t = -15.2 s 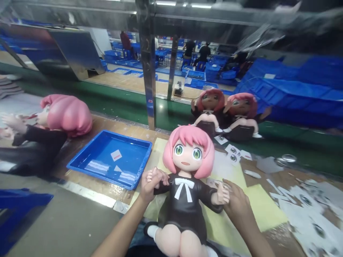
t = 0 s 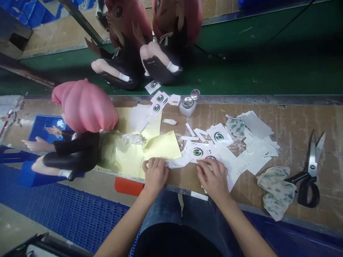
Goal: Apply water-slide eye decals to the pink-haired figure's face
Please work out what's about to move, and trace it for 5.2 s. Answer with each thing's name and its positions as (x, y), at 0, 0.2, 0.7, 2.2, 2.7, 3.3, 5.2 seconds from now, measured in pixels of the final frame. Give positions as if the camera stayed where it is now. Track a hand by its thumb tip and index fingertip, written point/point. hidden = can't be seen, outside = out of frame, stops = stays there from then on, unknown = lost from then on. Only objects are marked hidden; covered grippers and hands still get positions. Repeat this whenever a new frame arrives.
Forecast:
decal sheet with a pair of green eyes: (201, 152) (204, 153) (206, 154) (209, 155) stops
blank white paper sheet: hidden hidden hidden (245, 160) (246, 157) (238, 168) (241, 160)
left hand: (166, 164)/(162, 161) (160, 163)/(157, 161) (165, 164)/(159, 162) (193, 169)/(196, 163) (196, 177)/(196, 174) (200, 161)/(195, 161) (162, 222)/(159, 213)
right hand: (198, 167)/(200, 160) (208, 166)/(212, 158) (206, 162)/(208, 154) (239, 163)/(238, 160) (238, 154)/(244, 157) (239, 163)/(239, 166) (250, 162)/(266, 154)

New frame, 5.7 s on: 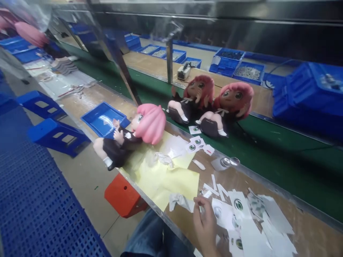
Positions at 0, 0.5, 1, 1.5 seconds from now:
right hand: (195, 204)/(196, 199) (183, 186)/(187, 184) (205, 221)/(210, 222) (204, 232)/(210, 232)

